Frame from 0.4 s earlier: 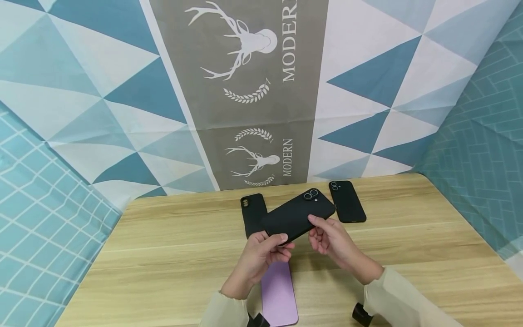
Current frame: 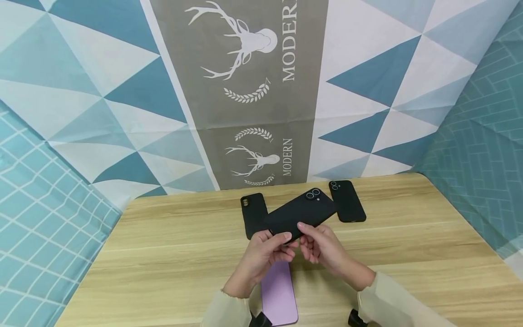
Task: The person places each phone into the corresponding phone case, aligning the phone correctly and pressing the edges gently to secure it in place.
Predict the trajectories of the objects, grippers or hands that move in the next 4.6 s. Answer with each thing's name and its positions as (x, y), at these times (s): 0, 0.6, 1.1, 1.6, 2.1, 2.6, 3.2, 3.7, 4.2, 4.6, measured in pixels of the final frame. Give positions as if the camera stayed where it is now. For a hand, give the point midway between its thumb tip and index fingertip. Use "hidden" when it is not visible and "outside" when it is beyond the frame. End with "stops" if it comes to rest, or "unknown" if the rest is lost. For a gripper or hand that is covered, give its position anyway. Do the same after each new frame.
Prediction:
phone in black case: (300, 214) (301, 219) (295, 214) (296, 212) (292, 210) (295, 211) (297, 211) (305, 211) (318, 207) (318, 208)
left hand: (288, 240) (278, 239) (279, 235) (281, 234) (279, 234) (283, 236) (289, 238) (268, 224) (250, 219) (248, 221)
right hand: (298, 237) (311, 238) (306, 243) (306, 243) (303, 245) (307, 245) (304, 219) (313, 216) (327, 210) (327, 211)

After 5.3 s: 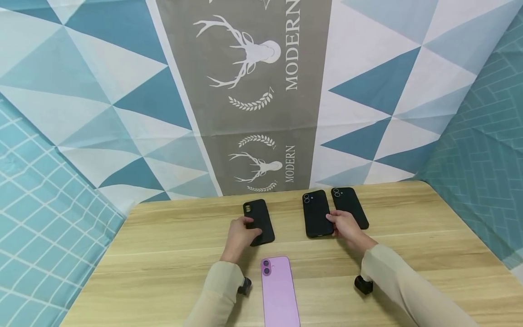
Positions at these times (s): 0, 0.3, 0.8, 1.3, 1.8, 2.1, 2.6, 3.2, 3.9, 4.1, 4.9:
black phone case: (259, 222) (259, 222) (258, 221) (259, 219) (258, 219) (256, 218) (253, 219) (252, 220) (252, 222) (249, 222) (249, 225)
left hand: (251, 228) (249, 224) (251, 222) (256, 223) (256, 223) (251, 224) (244, 226) (241, 228) (237, 225) (235, 226) (234, 229)
right hand: (324, 217) (324, 216) (325, 217) (322, 217) (322, 219) (321, 224) (321, 224) (323, 223) (295, 250) (287, 258) (277, 272)

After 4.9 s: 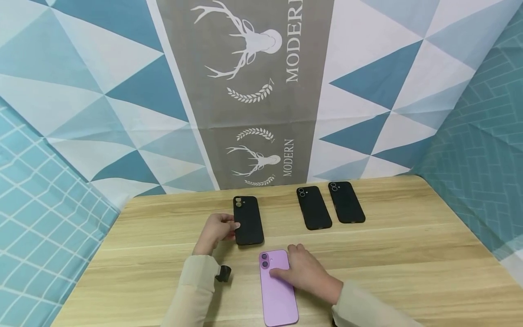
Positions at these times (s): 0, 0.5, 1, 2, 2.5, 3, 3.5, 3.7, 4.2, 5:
black phone case: (248, 220) (247, 222) (246, 222) (244, 222) (243, 223) (244, 222) (245, 222) (244, 221) (249, 224) (266, 236)
purple phone: (279, 287) (279, 287) (279, 287) (280, 292) (279, 294) (280, 294) (281, 294) (282, 292) (288, 276) (291, 255)
left hand: (231, 224) (231, 225) (229, 226) (226, 226) (226, 226) (226, 226) (227, 226) (228, 226) (231, 229) (247, 241)
right hand: (275, 267) (272, 267) (270, 274) (275, 267) (277, 268) (278, 268) (279, 264) (281, 261) (289, 244) (294, 226)

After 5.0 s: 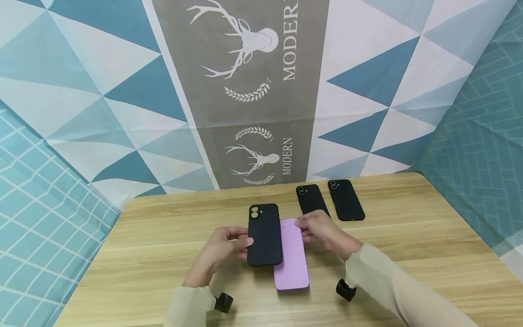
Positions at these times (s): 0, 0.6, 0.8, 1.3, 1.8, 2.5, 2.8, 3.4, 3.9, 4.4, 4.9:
black phone case: (265, 234) (271, 238) (274, 242) (278, 246) (279, 247) (281, 247) (284, 246) (284, 245) (285, 246) stops
purple phone: (291, 253) (295, 251) (297, 249) (299, 248) (299, 248) (299, 248) (300, 246) (284, 245) (285, 246) stops
left hand: (247, 239) (253, 244) (255, 246) (260, 250) (261, 252) (264, 253) (265, 251) (268, 250) (270, 250) (266, 246) (267, 243)
right hand: (293, 224) (291, 221) (291, 220) (291, 219) (290, 219) (290, 219) (292, 219) (288, 215) (287, 216) (281, 218) (279, 217)

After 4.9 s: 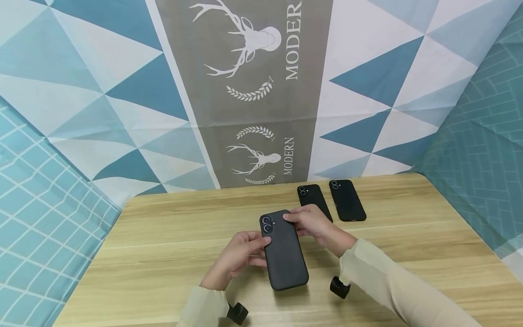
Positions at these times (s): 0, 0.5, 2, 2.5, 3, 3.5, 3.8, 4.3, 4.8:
black phone case: (284, 250) (282, 240) (262, 214) (262, 213) (263, 214) (271, 215) stops
purple phone: (284, 250) (282, 240) (262, 214) (262, 213) (263, 214) (271, 215) stops
left hand: (268, 243) (266, 237) (249, 220) (251, 220) (252, 220) (259, 224) (256, 224) (247, 222) (246, 225)
right hand: (281, 217) (280, 218) (280, 235) (287, 230) (287, 231) (279, 236) (284, 234) (285, 234) (291, 224)

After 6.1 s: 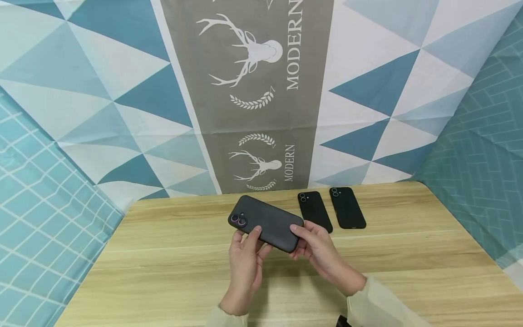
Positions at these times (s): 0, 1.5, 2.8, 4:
black phone case: (266, 223) (290, 253) (287, 239) (283, 227)
purple phone: (266, 223) (290, 253) (287, 239) (283, 227)
left hand: (250, 227) (277, 244) (271, 248) (257, 238)
right hand: (287, 230) (282, 228) (303, 221) (308, 229)

